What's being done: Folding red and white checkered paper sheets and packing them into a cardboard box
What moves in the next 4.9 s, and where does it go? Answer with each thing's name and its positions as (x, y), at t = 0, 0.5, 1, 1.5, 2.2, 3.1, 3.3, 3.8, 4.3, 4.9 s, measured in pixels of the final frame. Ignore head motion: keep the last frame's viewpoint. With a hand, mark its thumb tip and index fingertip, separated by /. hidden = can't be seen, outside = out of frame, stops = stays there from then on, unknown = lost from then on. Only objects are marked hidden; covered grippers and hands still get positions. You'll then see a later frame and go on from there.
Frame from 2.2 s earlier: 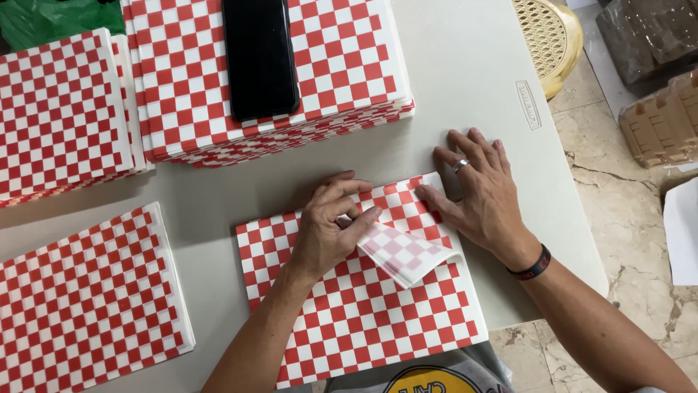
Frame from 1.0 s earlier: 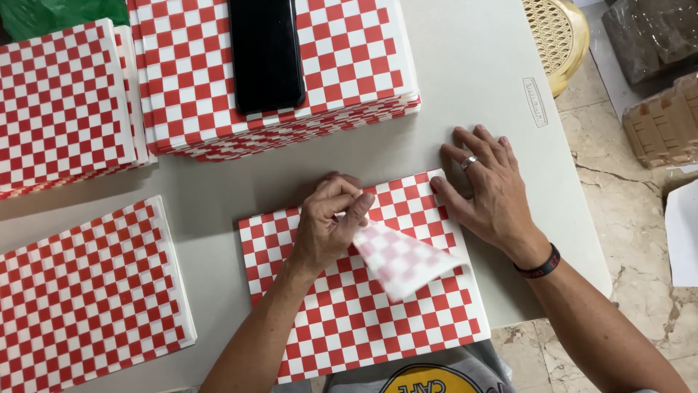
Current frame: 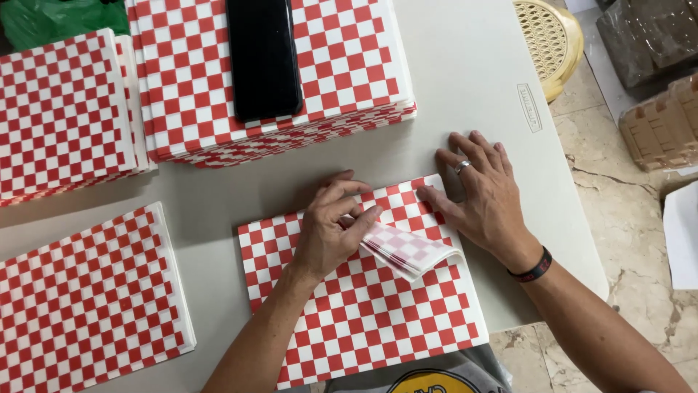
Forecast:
left hand: (380, 208)/(362, 227) (381, 215)/(370, 216) (381, 223)/(371, 211) (375, 219)/(380, 213) (371, 224)/(384, 210) (352, 205)/(368, 232) (369, 219)/(368, 234) (377, 213)/(371, 226) (374, 212)/(364, 230) (374, 216)/(363, 205)
right hand: (423, 190)/(440, 154) (418, 193)/(439, 151) (463, 173)/(451, 147) (453, 202)/(428, 206) (439, 223)/(425, 221) (456, 225)/(427, 212) (430, 198)/(435, 154) (404, 212)/(424, 148) (424, 190)/(435, 144) (435, 174)/(439, 143)

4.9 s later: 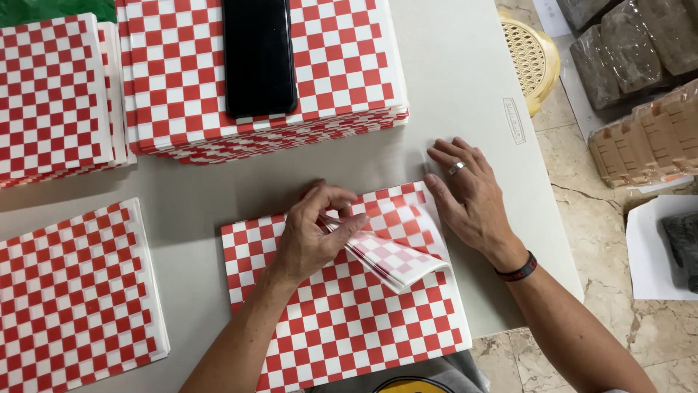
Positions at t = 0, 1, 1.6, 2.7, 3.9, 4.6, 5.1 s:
left hand: (364, 219)/(353, 208) (360, 217)/(349, 236) (360, 208)/(350, 222) (366, 212)/(349, 233) (370, 222)/(374, 199) (365, 250)/(356, 252) (376, 230)/(383, 206)
right hand: (425, 180)/(429, 150) (411, 191)/(424, 155) (419, 180)/(425, 152) (408, 193)/(426, 155) (419, 209)/(423, 213) (422, 206)/(420, 210) (420, 207)/(416, 205)

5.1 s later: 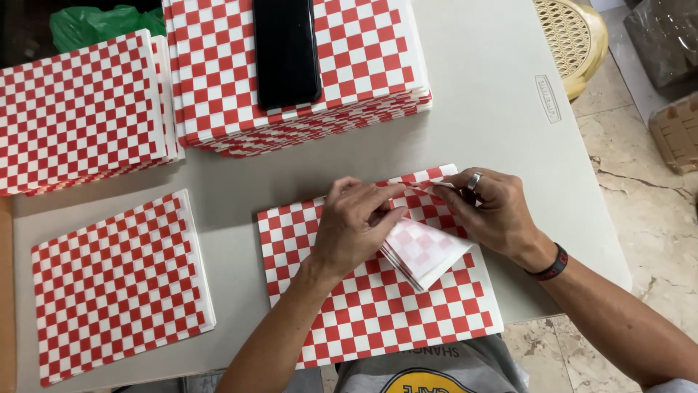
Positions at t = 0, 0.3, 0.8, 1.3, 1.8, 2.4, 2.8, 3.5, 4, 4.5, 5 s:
left hand: (400, 212)/(405, 187) (401, 209)/(406, 193) (394, 227)/(396, 224) (399, 208)/(402, 191) (406, 210)/(401, 198) (392, 228)/(390, 224) (384, 237)/(404, 218) (395, 218)/(399, 202) (398, 212)/(399, 205) (395, 211)/(393, 213) (400, 210)/(404, 198)
right hand: (443, 188)/(440, 187) (439, 196)/(439, 196) (443, 193)/(443, 192) (444, 190)/(440, 191) (435, 204)/(441, 206) (447, 186)/(441, 187) (447, 182)/(440, 184) (442, 186)/(441, 189) (437, 204)/(446, 205) (443, 187)/(439, 191) (433, 204)/(436, 206)

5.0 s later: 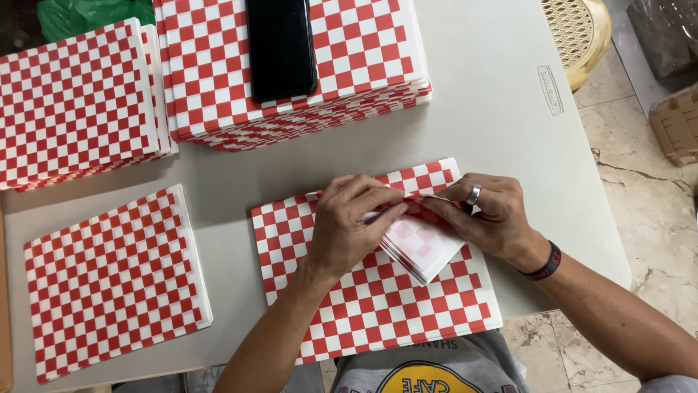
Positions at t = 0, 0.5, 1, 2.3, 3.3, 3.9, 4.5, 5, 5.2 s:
left hand: (400, 206)/(405, 194) (392, 208)/(390, 221) (407, 200)/(410, 187) (408, 199)/(413, 179) (405, 191)/(415, 173) (407, 190)/(411, 188) (410, 206)/(407, 208) (327, 225)/(296, 183) (293, 269)/(249, 234)
right hand: (434, 200)/(437, 203) (446, 179)/(441, 184) (432, 191)/(439, 197) (444, 186)/(455, 184) (442, 182)/(451, 185) (442, 163)/(436, 183) (440, 171)/(445, 182) (429, 193)/(434, 181) (432, 188)/(438, 188)

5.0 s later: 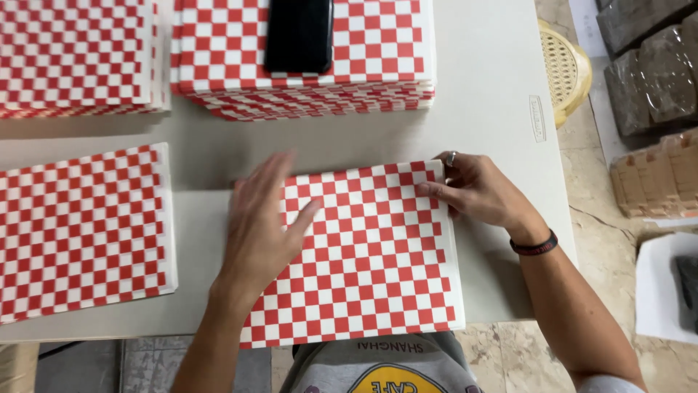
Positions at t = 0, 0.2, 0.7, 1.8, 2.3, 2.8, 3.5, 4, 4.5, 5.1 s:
bunch of red and white checkered sheets: (347, 253) (351, 253) (348, 257) (351, 251) (353, 249) (354, 247) (353, 248) (353, 250) (354, 256) (357, 264)
left hand: (317, 204)/(293, 157) (275, 243)/(234, 202) (373, 190)/(380, 137) (396, 188)/(381, 192) (396, 184)/(376, 199) (396, 177)/(380, 200) (399, 183)/(373, 201) (397, 178)/(379, 195) (357, 205)/(351, 146) (272, 282)/(245, 242)
right hand: (418, 190)/(424, 182) (421, 187)/(426, 189) (421, 204)/(415, 194) (441, 161)/(453, 137) (425, 176)/(455, 138) (433, 170)/(453, 142) (434, 170)/(453, 144) (467, 153)/(456, 139) (440, 199)/(443, 184) (433, 190)/(428, 176)

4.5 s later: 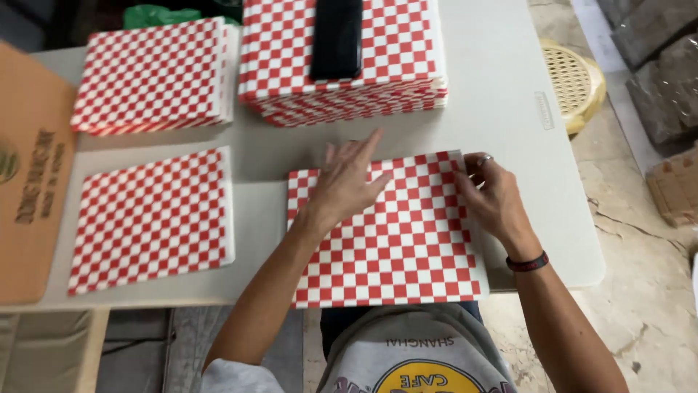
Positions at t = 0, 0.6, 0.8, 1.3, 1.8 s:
bunch of red and white checkered sheets: (384, 228) (384, 244) (380, 241) (368, 220) (370, 222)
left hand: (385, 182)/(379, 133) (316, 240)/(294, 212) (310, 252)/(287, 223) (301, 258)/(281, 228) (292, 260)/(288, 248)
right hand: (458, 176)/(459, 165) (451, 169)/(446, 159) (436, 144)/(433, 137) (409, 121)/(405, 121) (413, 131)/(406, 127)

